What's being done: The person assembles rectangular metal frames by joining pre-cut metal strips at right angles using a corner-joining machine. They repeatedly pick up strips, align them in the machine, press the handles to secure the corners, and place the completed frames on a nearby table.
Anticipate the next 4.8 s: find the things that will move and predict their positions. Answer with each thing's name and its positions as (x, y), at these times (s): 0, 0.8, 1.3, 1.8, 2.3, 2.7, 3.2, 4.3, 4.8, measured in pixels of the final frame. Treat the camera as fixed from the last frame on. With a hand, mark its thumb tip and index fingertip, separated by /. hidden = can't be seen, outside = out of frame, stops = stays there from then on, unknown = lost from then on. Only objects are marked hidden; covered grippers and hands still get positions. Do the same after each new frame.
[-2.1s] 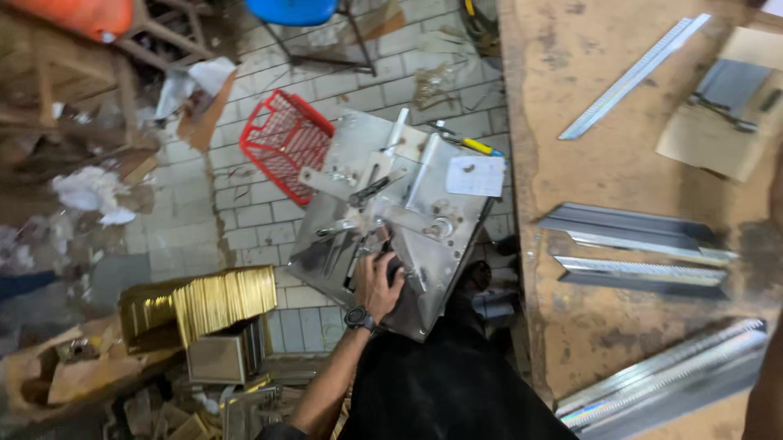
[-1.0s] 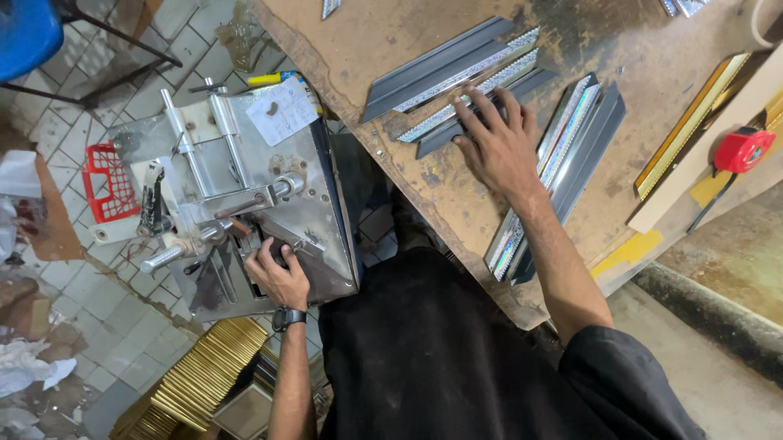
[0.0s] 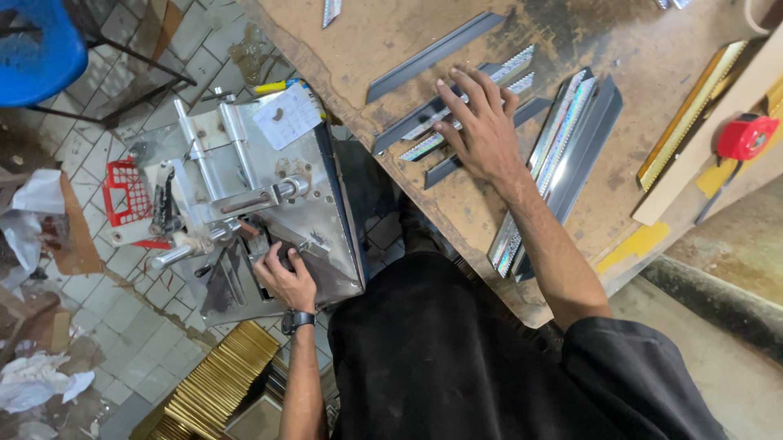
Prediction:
long mitred metal strip: (538, 159) (539, 162) (528, 158) (514, 162) (514, 162) (515, 155) (566, 152) hidden (358, 259)
short mitred metal strip: (447, 132) (465, 112) stops
long mitred metal strip: (551, 165) (554, 166) (543, 162) (525, 174) (525, 174) (529, 164) (582, 160) stops
long dark mitred strip: hidden (671, 156) (647, 157) (645, 155) (601, 158) stops
pair of long dark mitred strips: (575, 171) (583, 169) (584, 168) (582, 171) (584, 186) outside stops
left hand: (293, 248)/(280, 242) (294, 248)/(281, 242) (295, 250)/(282, 244) (294, 249)/(281, 243) (291, 249)/(278, 245) (287, 249)/(275, 245) (292, 246)/(279, 239) (310, 313)/(306, 295) (282, 335)/(261, 320)
right hand: (438, 127)/(443, 83) (539, 167)/(583, 141) (516, 172)/(545, 148) (531, 175)/(562, 152) (584, 183)/(612, 174) (489, 190)/(505, 173) (554, 185)/(583, 156) (313, 275)/(300, 259) (372, 295)/(357, 283)

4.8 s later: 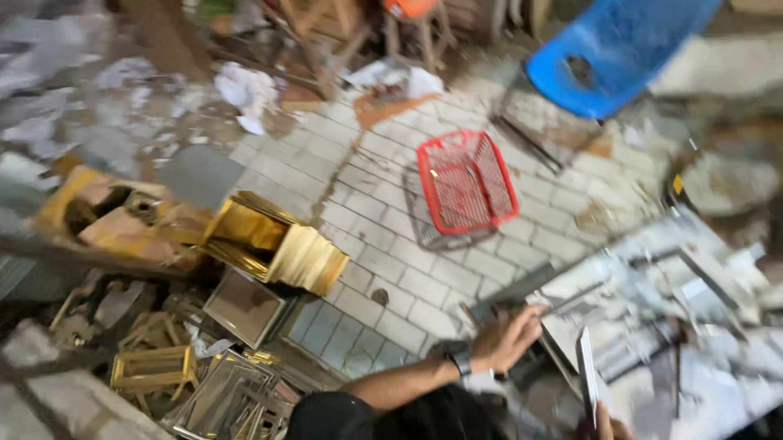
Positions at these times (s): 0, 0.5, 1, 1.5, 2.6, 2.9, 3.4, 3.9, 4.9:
short mitred metal strip: hidden (608, 323) (601, 321) (609, 324) (615, 322) (624, 321) outside outside hidden
long mitred metal strip: (589, 379) (653, 430) (656, 419) (655, 420) (667, 415) (674, 419) outside outside hidden
short mitred metal strip: outside outside outside outside outside outside outside outside (577, 341)
left hand: (541, 335)/(545, 310) (590, 330)/(613, 321) (602, 331)/(622, 319) (609, 333)/(626, 323) (604, 331)/(620, 323) (605, 332)/(613, 322) (619, 421)/(629, 409) outside (579, 347)/(597, 339)
right hand: (565, 406)/(586, 390) (646, 427)/(667, 417) (657, 405)/(670, 385) (655, 399)/(669, 385) (655, 399)/(672, 379) (646, 421)/(700, 409) outside outside outside

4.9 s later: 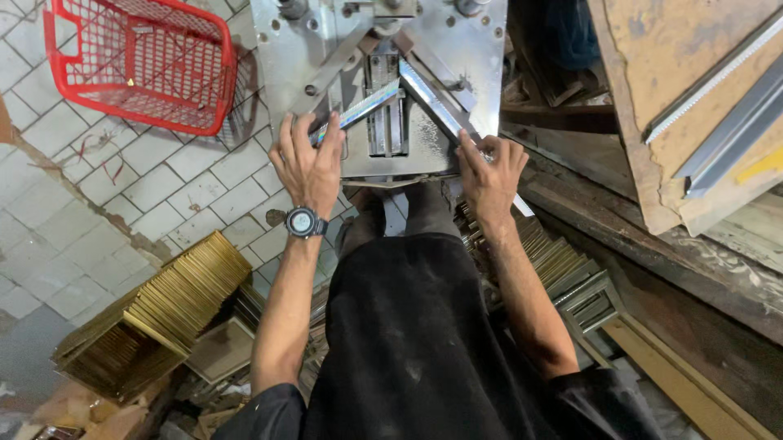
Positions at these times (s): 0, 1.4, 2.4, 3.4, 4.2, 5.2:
short mitred metal strip: hidden hidden hidden outside (625, 128) hidden
long mitred metal strip: hidden hidden hidden (698, 120) (488, 249) hidden
short mitred metal strip: (357, 111) (354, 94) (349, 89) (458, 194) (314, 321) hidden
long mitred metal strip: (455, 128) (458, 116) (450, 109) (516, 152) (426, 319) hidden
left hand: (340, 137)/(336, 117) (367, 110)/(361, 93) (350, 126)/(339, 103) (457, 150)/(465, 131) (415, 280)/(400, 258) (374, 106)/(366, 80)
right hand: (459, 151)/(463, 129) (444, 106)/(438, 87) (460, 134)/(483, 83) (746, 73)/(724, 74) (587, 181)/(628, 174) (460, 98)/(448, 78)

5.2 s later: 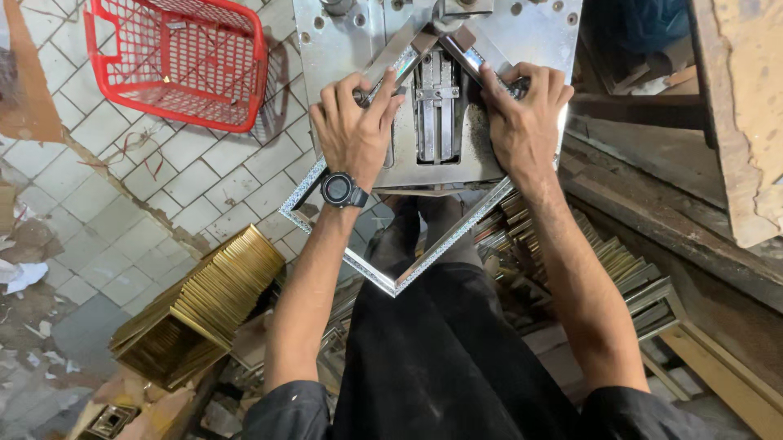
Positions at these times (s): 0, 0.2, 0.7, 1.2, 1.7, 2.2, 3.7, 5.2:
rectangular silver frame: (422, 165) (421, 163) (423, 166) (423, 161) (418, 163) (416, 133) (423, 179) (428, 182)
left hand: (397, 102)/(389, 72) (395, 97)/(391, 68) (404, 89)/(395, 61) (401, 100)/(401, 77) (401, 92)/(400, 64) (392, 271)/(374, 261) (390, 129)/(376, 106) (414, 114)/(414, 105)
right hand: (495, 92)/(482, 69) (496, 95)/(482, 69) (493, 92)/(490, 67) (487, 97)/(485, 73) (487, 89)/(487, 66) (485, 97)/(510, 34) (505, 105)/(493, 95) (489, 116)/(480, 100)

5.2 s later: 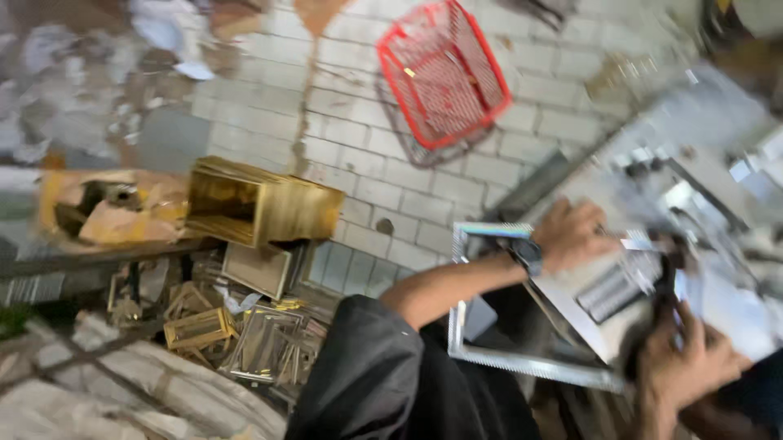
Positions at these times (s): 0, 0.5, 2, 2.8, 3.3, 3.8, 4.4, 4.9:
left hand: (607, 257)/(611, 253) (631, 270)/(645, 256) (661, 299)/(661, 268) (673, 291)/(673, 265) (687, 288)/(692, 267) (681, 287)/(684, 266) (686, 290)/(691, 271) (689, 289)/(689, 272)
right hand: (651, 309)/(657, 293) (601, 265)/(608, 250) outside outside outside outside outside outside

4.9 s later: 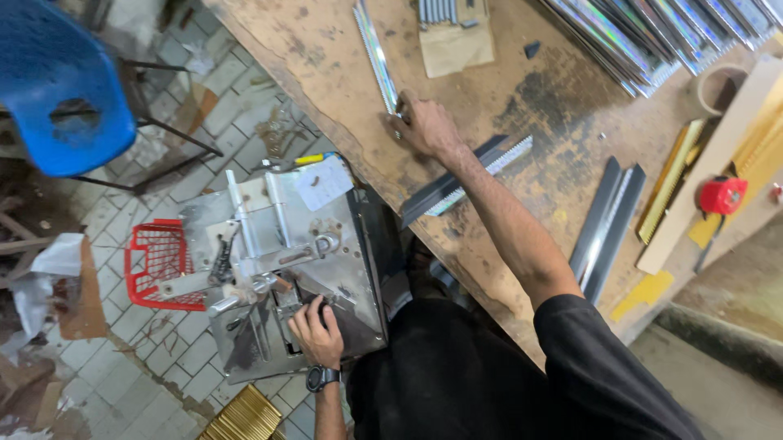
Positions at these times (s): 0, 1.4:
short dark mitred strip: (440, 183) (351, 316)
left hand: (328, 307)/(320, 297) (347, 342)/(338, 325)
right hand: (390, 121)/(404, 110) (598, 219)/(609, 213)

